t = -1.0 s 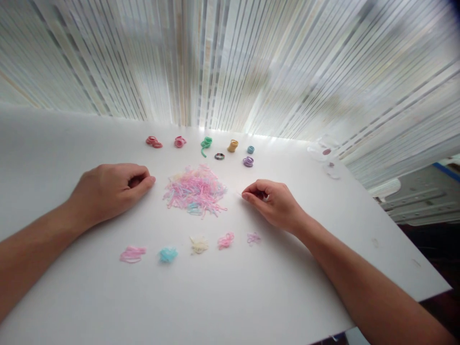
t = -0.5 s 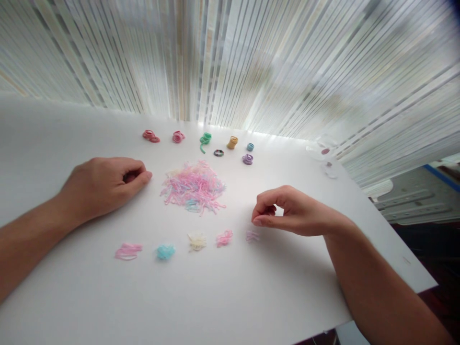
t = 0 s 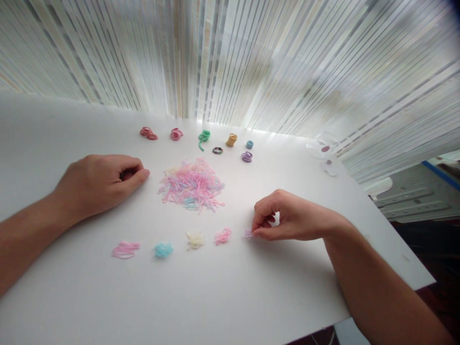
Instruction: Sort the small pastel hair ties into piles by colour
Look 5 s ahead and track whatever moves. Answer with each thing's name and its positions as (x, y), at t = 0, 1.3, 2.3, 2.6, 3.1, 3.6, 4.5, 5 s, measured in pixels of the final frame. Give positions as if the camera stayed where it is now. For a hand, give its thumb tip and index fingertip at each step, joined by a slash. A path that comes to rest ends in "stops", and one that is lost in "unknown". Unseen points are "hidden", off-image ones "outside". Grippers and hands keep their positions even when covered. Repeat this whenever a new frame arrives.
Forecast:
right hand: (257, 239)/(257, 240) (261, 229)/(263, 233) (251, 185)/(256, 194) (251, 186)/(256, 195) (250, 188)/(255, 194) (251, 187)/(253, 194) (235, 202)/(234, 208) (220, 215)/(218, 218)

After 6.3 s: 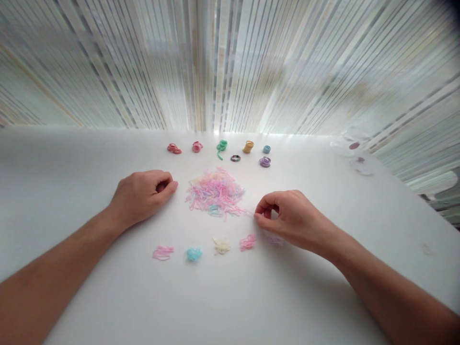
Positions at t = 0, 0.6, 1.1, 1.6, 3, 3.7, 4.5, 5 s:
small lilac hair tie: (249, 214) (272, 216) (276, 227) (277, 236) hidden hidden hidden hidden
right hand: (263, 218)/(260, 224) (282, 218)/(284, 223) (290, 228)/(290, 232) (293, 237)/(293, 243) (274, 193)/(278, 199) (272, 196)/(276, 203) stops

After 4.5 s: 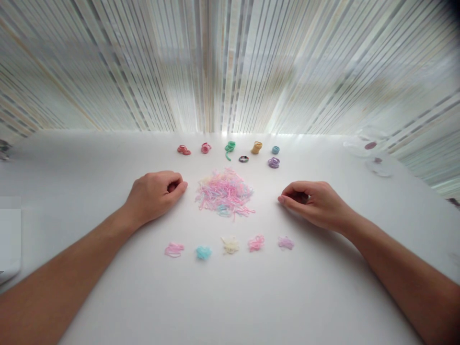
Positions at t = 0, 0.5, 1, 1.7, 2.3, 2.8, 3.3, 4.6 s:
small light blue hair tie: hidden hidden hidden (229, 216) (227, 215) (228, 216) (225, 227) (208, 256)
right hand: (280, 200)/(285, 204) (279, 198)/(285, 204) (281, 188)/(283, 192) (239, 213)/(236, 216) (239, 217)/(233, 220) (239, 219)/(235, 221) (237, 227)/(233, 230) (221, 259)/(216, 259)

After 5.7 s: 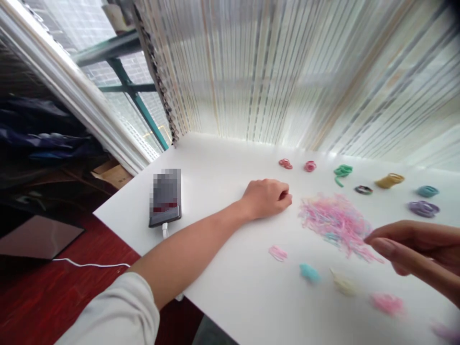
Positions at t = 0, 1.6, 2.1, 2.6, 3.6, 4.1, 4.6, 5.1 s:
small light blue hair tie: hidden hidden hidden (338, 237) (333, 237) (331, 270) (316, 285) (313, 276)

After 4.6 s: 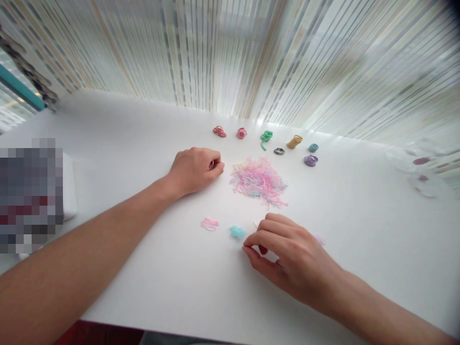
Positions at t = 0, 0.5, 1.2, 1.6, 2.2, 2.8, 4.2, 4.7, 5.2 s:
small pale yellow hair tie: hidden hidden hidden hidden hidden hidden (274, 207) (270, 232) (265, 237)
right hand: (249, 243)/(248, 253) (248, 240)/(248, 251) (300, 192)/(304, 208) (310, 174)/(307, 178) (285, 183)/(281, 182) (281, 184)/(274, 181) (283, 207)/(281, 211) (278, 233)/(276, 240) (275, 239)/(270, 247)

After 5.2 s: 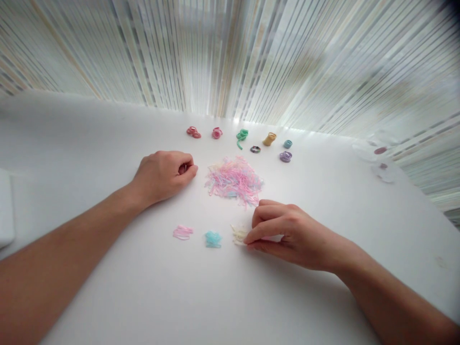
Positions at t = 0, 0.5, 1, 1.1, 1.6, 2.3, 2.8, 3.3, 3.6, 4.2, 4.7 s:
small pale yellow hair tie: hidden hidden hidden hidden hidden (218, 166) (213, 168) (214, 167) (214, 167) (223, 157) (227, 157)
right hand: (251, 242)/(246, 251) (252, 240)/(254, 247) (261, 205)/(262, 211) (265, 194)/(265, 202) (271, 178)/(269, 184) (228, 154)/(225, 159) (223, 164)/(219, 167) (223, 165)/(221, 168) (224, 163)/(222, 167) (228, 152)/(228, 159) (232, 151)/(234, 160)

